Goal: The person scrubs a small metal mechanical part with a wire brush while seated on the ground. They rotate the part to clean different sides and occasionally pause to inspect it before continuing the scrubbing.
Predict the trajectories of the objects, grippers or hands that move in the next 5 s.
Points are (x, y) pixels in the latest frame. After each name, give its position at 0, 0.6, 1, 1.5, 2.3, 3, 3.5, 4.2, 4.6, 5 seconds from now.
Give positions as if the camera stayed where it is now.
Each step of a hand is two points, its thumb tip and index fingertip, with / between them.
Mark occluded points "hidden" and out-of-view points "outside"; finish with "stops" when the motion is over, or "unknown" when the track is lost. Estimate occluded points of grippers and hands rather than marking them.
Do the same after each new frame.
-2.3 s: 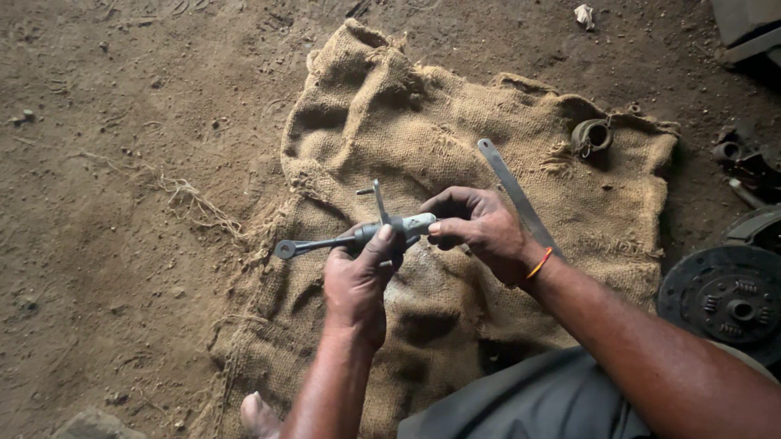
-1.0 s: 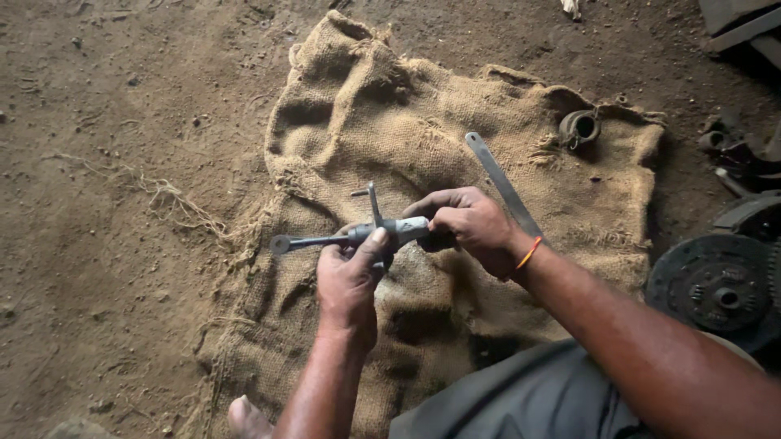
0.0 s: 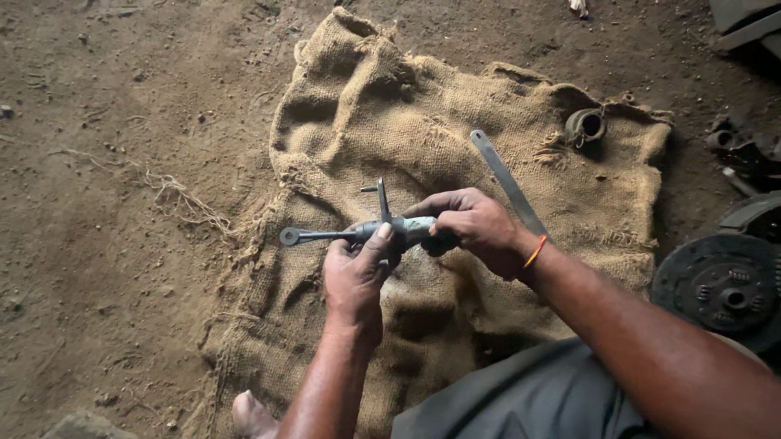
metal clutch cylinder with push rod: (376, 232) (379, 232) (383, 232) (378, 223) (370, 227) (369, 224) (368, 223) (376, 225) (379, 221) (391, 215)
left hand: (382, 226)/(378, 225) (385, 227)/(382, 229) (396, 229)/(391, 227) (382, 225)/(383, 220) (350, 214)/(364, 224) (353, 232)/(356, 214) (359, 238)/(347, 206) (348, 223)/(358, 227) (376, 226)/(355, 209) (392, 226)/(372, 194)
right hand: (435, 230)/(406, 220) (430, 231)/(407, 220) (418, 227)/(414, 226) (420, 225)/(409, 221) (426, 217)/(416, 206) (424, 238)/(410, 209) (426, 234)/(415, 208) (425, 235)/(417, 209) (413, 241)/(414, 231) (424, 231)/(413, 249)

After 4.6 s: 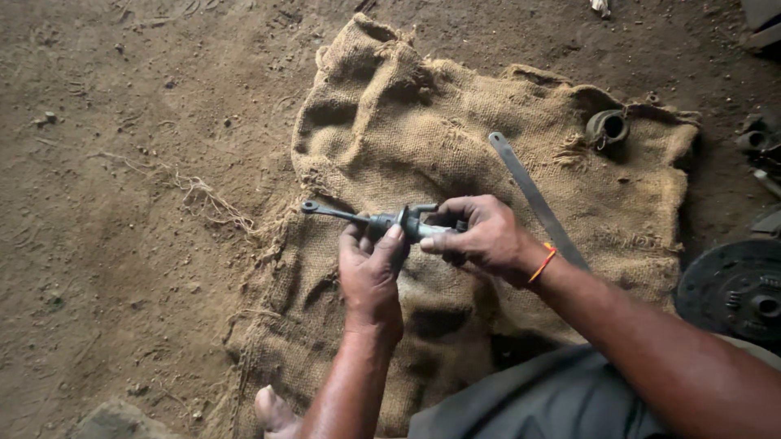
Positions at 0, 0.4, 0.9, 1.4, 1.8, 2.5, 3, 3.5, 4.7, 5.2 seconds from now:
metal clutch cylinder with push rod: (394, 224) (406, 218) (393, 217) (388, 227) (390, 220) (395, 227) (398, 230) (391, 222) (390, 223) (366, 249)
left hand: (391, 229)/(371, 213) (406, 229)/(387, 198) (408, 216)/(403, 216) (394, 212)/(404, 218) (401, 217)/(391, 215) (383, 218)/(393, 229) (402, 228)/(394, 225) (374, 214)/(391, 217) (391, 231)/(378, 218) (386, 242)/(382, 252)
right hand: (427, 245)/(429, 235) (439, 234)/(428, 252) (435, 226)/(430, 203) (429, 236)/(420, 207) (424, 224)/(415, 225) (416, 244)/(420, 226) (436, 215)/(440, 229) (428, 230)/(414, 215) (449, 229)/(433, 195) (498, 191)/(513, 170)

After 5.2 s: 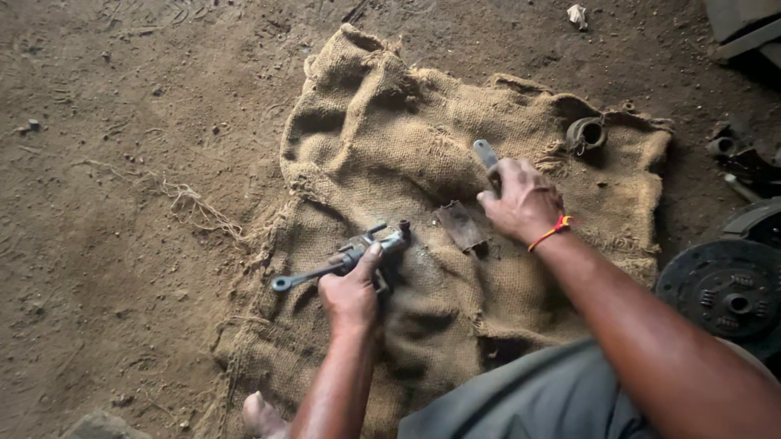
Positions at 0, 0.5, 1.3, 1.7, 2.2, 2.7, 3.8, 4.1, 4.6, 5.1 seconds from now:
flat hacksaw blade: (517, 202) (521, 202) (497, 250) (494, 252) (493, 255) (490, 246) (486, 256) stops
left hand: (375, 246)/(372, 256) (385, 257)/(361, 259) (385, 255)/(359, 258) (385, 253)/(359, 255) (383, 253)/(358, 259) (355, 243)/(365, 278) (348, 256)/(364, 255) (349, 249)/(367, 251) (395, 260)/(394, 272) (366, 268)/(347, 242)
right hand: (484, 196)/(497, 175) (497, 193)/(511, 173) (429, 236)/(413, 219) (426, 240)/(411, 221) (431, 242)/(409, 221) (420, 231)/(419, 207) (420, 244)/(405, 216) (411, 250)/(398, 221) (419, 248)/(405, 222) (423, 251)/(400, 220)

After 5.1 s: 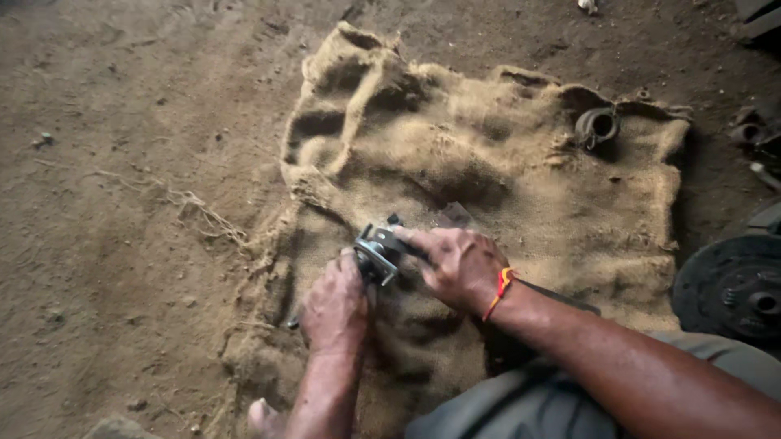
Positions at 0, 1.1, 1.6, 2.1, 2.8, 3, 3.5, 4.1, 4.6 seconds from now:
flat hacksaw blade: (487, 274) (480, 278) (472, 293) (499, 273) (486, 281) (484, 279) (488, 269) (480, 279) (489, 272)
left hand: (367, 277)/(346, 250) (355, 267)/(347, 264) (353, 281)/(338, 266) (334, 253)/(335, 222) (367, 260)/(353, 245) (368, 261)/(353, 245) (379, 267)/(347, 245) (388, 269)/(347, 240) (385, 262)/(354, 246)
right hand: (423, 261)/(398, 229) (406, 261)/(391, 226) (405, 269)/(393, 238) (425, 255)/(417, 232) (409, 259)/(393, 225) (409, 259)/(394, 226) (418, 246)/(404, 209) (409, 263)/(388, 223) (417, 262)/(395, 225)

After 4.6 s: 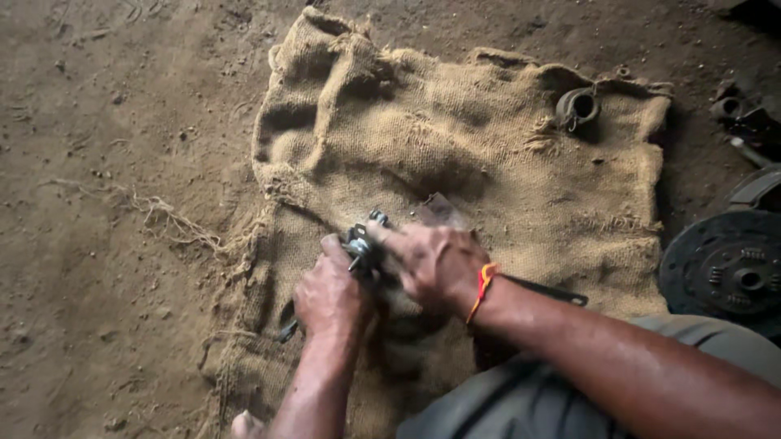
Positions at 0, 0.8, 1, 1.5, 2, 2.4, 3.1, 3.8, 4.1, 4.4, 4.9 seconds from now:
metal clutch cylinder with push rod: (355, 252) (357, 256) (357, 253) (359, 255) (357, 257) (363, 257) (374, 258) stops
flat hacksaw blade: (472, 268) (477, 260) (479, 261) (483, 258) (482, 261) (479, 250) (490, 264) (488, 267) (498, 257) (490, 261) (491, 268)
right hand: (399, 261)/(374, 224) (403, 251)/(376, 219) (390, 256)/(370, 225) (398, 245)/(379, 216) (389, 257)/(378, 238) (402, 228)/(400, 198) (400, 232)/(410, 222) (398, 234)/(411, 227) (411, 216)/(422, 212) (398, 231)/(394, 215) (394, 236)/(394, 223)

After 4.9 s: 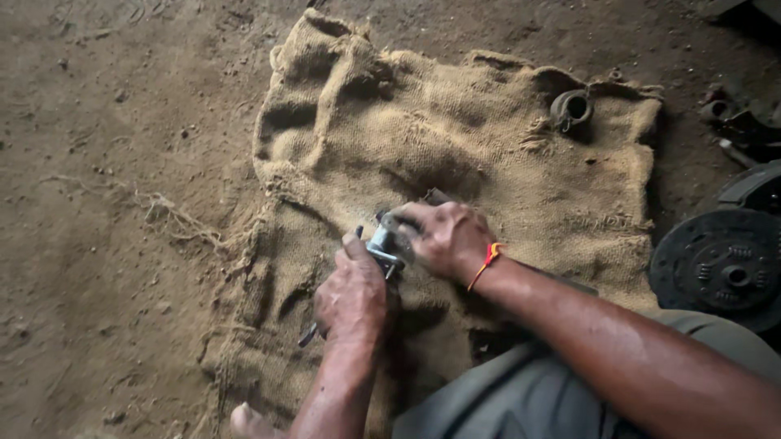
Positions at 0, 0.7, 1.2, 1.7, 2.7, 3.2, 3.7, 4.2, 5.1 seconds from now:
flat hacksaw blade: (489, 257) (487, 255) (485, 253) (487, 254) (481, 256) (480, 258) (496, 252) (494, 256) (502, 244)
left hand: (359, 260)/(343, 242) (360, 260)/(340, 245) (364, 262)/(342, 241) (356, 254)/(341, 242) (360, 255)/(344, 245) (360, 255)/(344, 240) (371, 265)/(347, 238) (374, 265)/(347, 238) (378, 267)/(351, 239)
right hand: (395, 227)/(394, 214) (394, 225)/(392, 213) (392, 227)/(391, 213) (394, 231)/(389, 219) (390, 236)/(384, 221) (388, 240)/(379, 221) (395, 236)/(385, 227) (394, 241)/(385, 224) (401, 223)/(393, 208)

